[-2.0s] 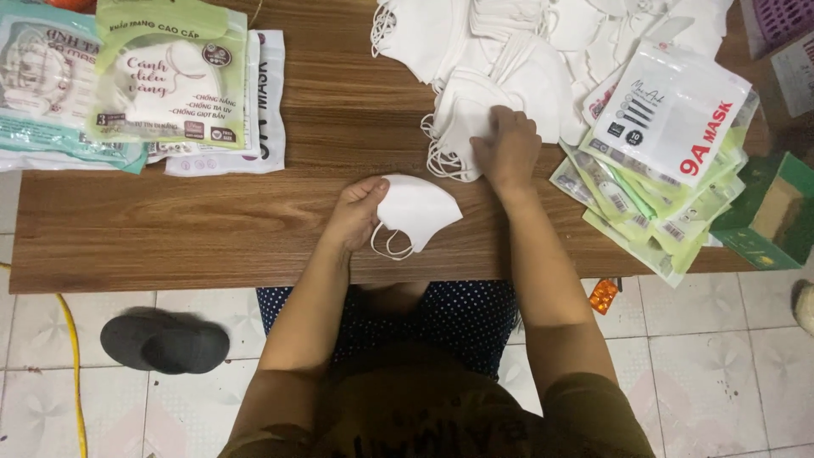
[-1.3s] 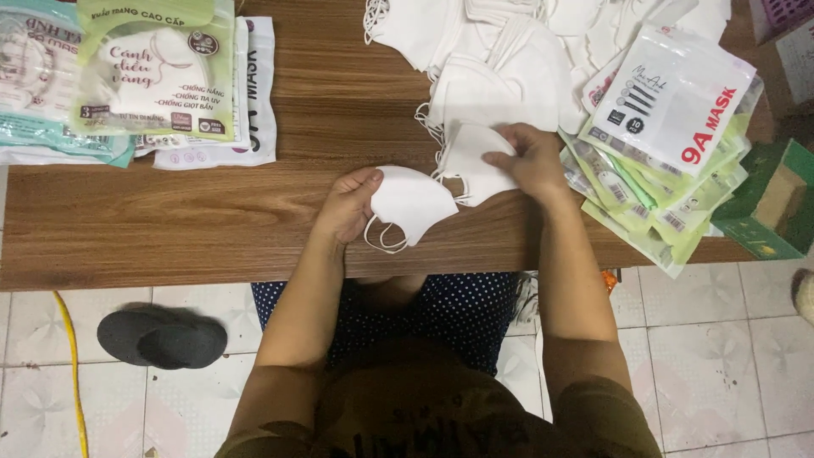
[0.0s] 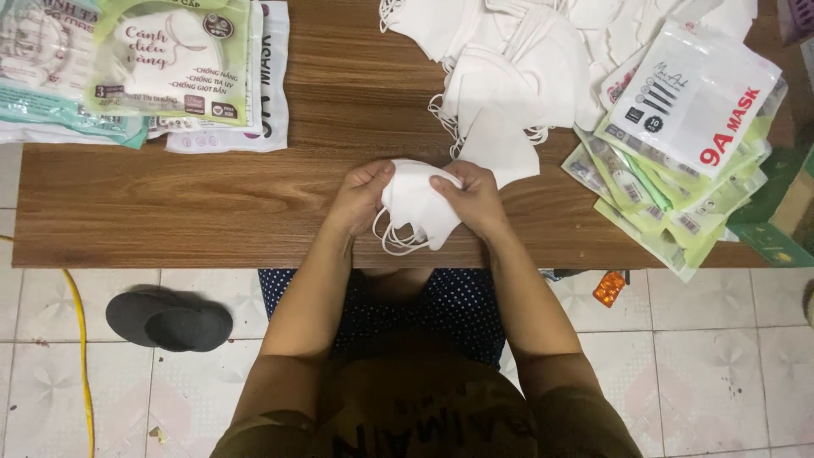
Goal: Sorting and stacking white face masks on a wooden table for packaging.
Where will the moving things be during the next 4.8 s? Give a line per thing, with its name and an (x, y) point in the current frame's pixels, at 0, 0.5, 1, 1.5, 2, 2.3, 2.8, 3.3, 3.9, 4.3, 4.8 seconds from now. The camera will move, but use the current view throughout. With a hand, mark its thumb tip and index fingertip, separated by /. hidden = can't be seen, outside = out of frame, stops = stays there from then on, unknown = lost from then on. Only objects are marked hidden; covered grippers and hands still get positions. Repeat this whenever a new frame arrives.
white face mask: (501, 148) (501, 148) (492, 145) (494, 161) (423, 199) (422, 197) hidden hidden hidden hidden hidden
white face mask: hidden hidden hidden (488, 92) (488, 92) (488, 92) (483, 97) (483, 101) (420, 197) (417, 196) hidden
right hand: (431, 179)/(439, 180) (428, 173)/(432, 179) (503, 147)/(529, 124) (520, 145)/(526, 140) (436, 173)/(440, 168) (433, 173)/(437, 168) (494, 110)/(504, 81) (500, 113)/(508, 99) (427, 183)/(434, 179) (418, 185)/(429, 182) (452, 132)/(462, 125)

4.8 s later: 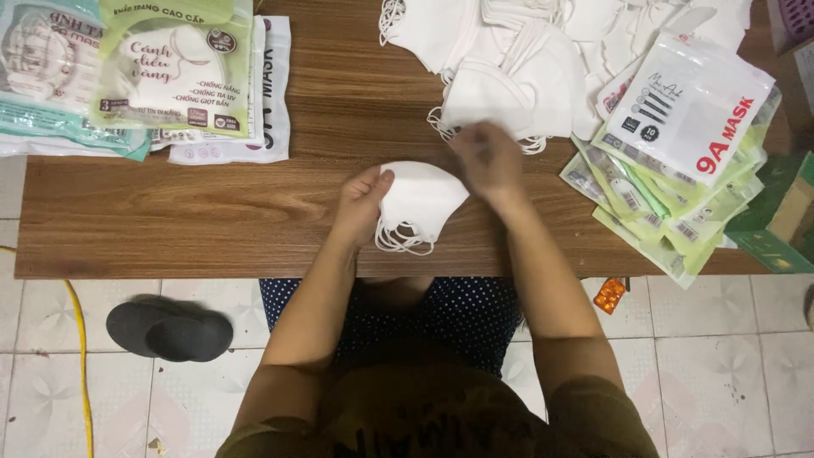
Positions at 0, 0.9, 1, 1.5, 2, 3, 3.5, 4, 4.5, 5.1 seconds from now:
stack of white face masks: (420, 200) (406, 206) (416, 203) (417, 206) (422, 203) (420, 202) (421, 203) (401, 204) (419, 208) (425, 210)
white face mask: (485, 99) (440, 187) (427, 202) (420, 206) hidden hidden hidden hidden hidden hidden
white face mask: hidden (482, 105) (482, 105) (482, 105) (475, 105) (474, 110) (477, 117) (450, 199) (424, 207) hidden
right hand: (449, 143)/(459, 136) (457, 169)/(461, 160) (438, 182)/(443, 177) (431, 184)/(436, 182) (494, 112)/(501, 82) (500, 111)/(506, 101) (508, 116)/(514, 104) (465, 168)/(471, 163) (439, 183)/(443, 179) (496, 134)/(512, 106)

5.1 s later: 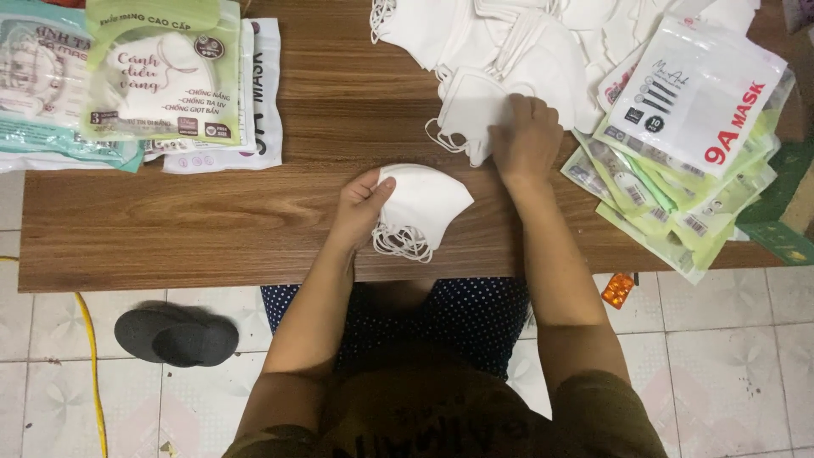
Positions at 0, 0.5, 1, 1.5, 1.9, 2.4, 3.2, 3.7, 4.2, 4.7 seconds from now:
stack of white face masks: (422, 207) (421, 204) (411, 208) (413, 209) (409, 209) (420, 205) (406, 188) (402, 181) (407, 189) (412, 192)
white face mask: (476, 113) (482, 125) (434, 202) (427, 205) (441, 200) (430, 203) hidden hidden hidden hidden
bunch of white face masks: hidden hidden (537, 85) (537, 85) (537, 85) (537, 85) (547, 69) (543, 67) (543, 85) (527, 120)
left hand: (388, 181)/(394, 171) (387, 180)/(392, 169) (385, 176)/(392, 168) (381, 174)/(394, 171) (385, 176)/(395, 169) (384, 175)/(396, 170) (373, 174)/(376, 156) (374, 176)/(372, 156) (380, 183)/(378, 164) (387, 189)/(386, 170)
right hand: (494, 127)/(510, 98) (511, 126)/(520, 113) (463, 182)/(466, 175) (456, 188)/(460, 181) (483, 178)/(487, 169) (463, 180)/(465, 172) (548, 78)/(593, 13) (541, 76)/(581, 25) (541, 96)/(564, 34) (523, 127)/(537, 69)

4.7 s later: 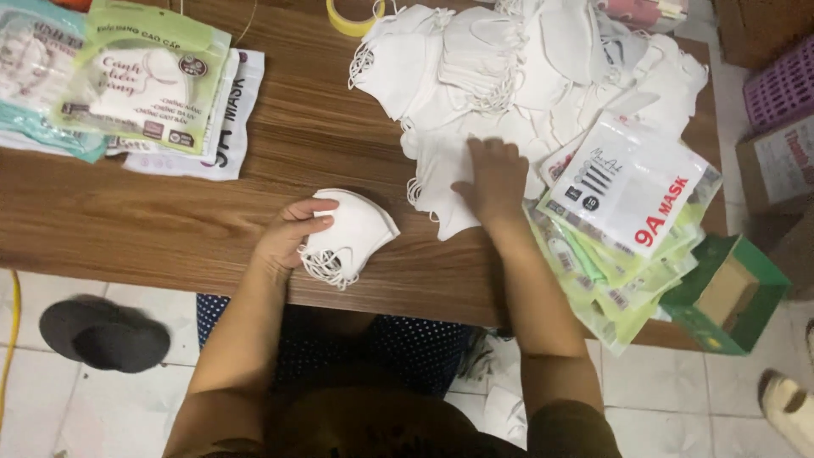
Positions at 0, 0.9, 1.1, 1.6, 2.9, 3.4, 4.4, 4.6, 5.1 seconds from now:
stack of white face masks: (352, 232) (350, 221) (328, 221) (333, 234) (343, 225) (314, 224) (337, 181) (341, 173) (316, 150)
bunch of white face masks: (452, 181) (390, 157) stops
white face mask: hidden (437, 187) (380, 228) (344, 241) hidden hidden hidden hidden hidden
white face mask: hidden hidden hidden hidden (417, 199) (333, 236) hidden hidden hidden
white face mask: hidden hidden hidden hidden hidden hidden (424, 182) (422, 178) (349, 224)
left hand: (328, 225)/(330, 208) (333, 215)/(335, 198) (330, 214)/(334, 200) (322, 207)/(329, 209) (324, 199)/(332, 204) (303, 199)/(316, 210) (322, 159)/(331, 159) (328, 150)/(333, 148) (298, 173)/(312, 177)
right hand: (456, 189)/(470, 143) (452, 173)/(458, 165) (385, 203)/(396, 190) (343, 214)/(354, 207) (426, 184)/(436, 178) (330, 215)/(341, 211) (432, 190)/(455, 167) (433, 182)/(449, 163) (365, 200)/(377, 192)

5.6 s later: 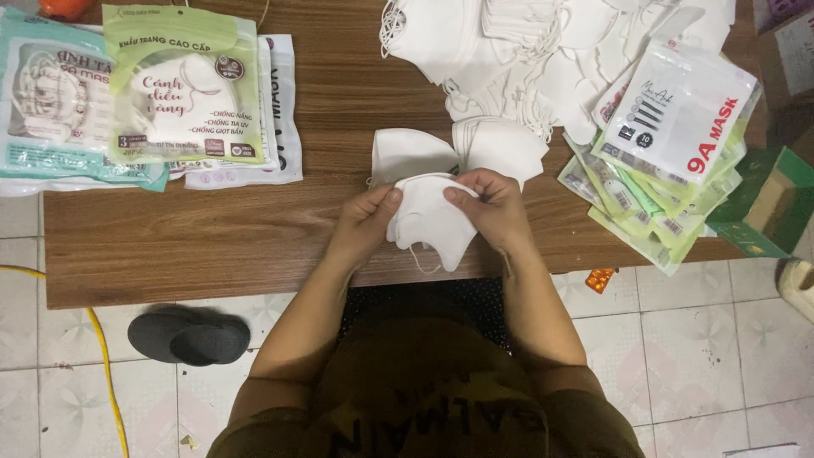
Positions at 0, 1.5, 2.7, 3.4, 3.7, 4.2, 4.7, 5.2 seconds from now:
stack of white face masks: (411, 153) (455, 161) hidden hidden hidden hidden hidden hidden
bunch of white face masks: (501, 149) (463, 156) (503, 145) stops
small stack of white face masks: (420, 210) (343, 194) (416, 216) (411, 204) (415, 198) (412, 192) (413, 201) (412, 202)
white face mask: hidden hidden hidden hidden (507, 134) (489, 151) (423, 204) (415, 203)
left hand: (393, 192)/(409, 189) (299, 180)/(305, 168) (383, 187)/(397, 185) (373, 185)/(382, 180) (377, 176)/(384, 172) (382, 172)/(391, 171) (382, 174)/(395, 174) (392, 183)/(398, 175)
right hand: (445, 193)/(452, 189) (474, 153)/(479, 126) (434, 195)/(438, 191) (487, 148)/(490, 141) (511, 140)/(537, 110) (506, 136)/(516, 129) (427, 181)/(434, 176) (423, 180)/(428, 172)

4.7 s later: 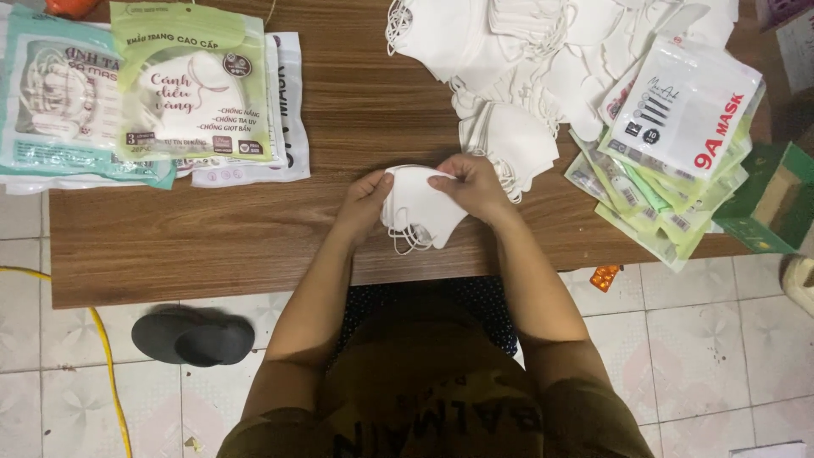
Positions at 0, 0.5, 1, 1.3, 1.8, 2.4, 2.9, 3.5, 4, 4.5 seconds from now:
small stack of white face masks: (417, 204) (416, 204) (426, 201) (432, 204) (432, 220) (403, 209) (426, 179) (446, 185) stops
white face mask: hidden hidden (514, 141) (516, 139) (537, 140) (564, 179) (599, 177) (474, 189) (453, 180) (454, 184)
left hand: (386, 177)/(399, 176) (396, 186)/(401, 177) (398, 187)/(404, 171) (406, 191)/(410, 176) (405, 209)/(407, 192) (377, 200)/(379, 187) (398, 163)/(403, 152) (419, 157)/(420, 149) (421, 149)/(433, 146) (429, 156)/(439, 157)
right hand: (432, 184)/(438, 178) (427, 182)/(432, 174) (516, 146)/(542, 122) (521, 150)/(544, 127) (563, 135)/(567, 116) (570, 168)/(577, 169) (559, 182)/(567, 173) (479, 162)/(479, 157) (461, 151)/(463, 154) (456, 157)/(460, 159)

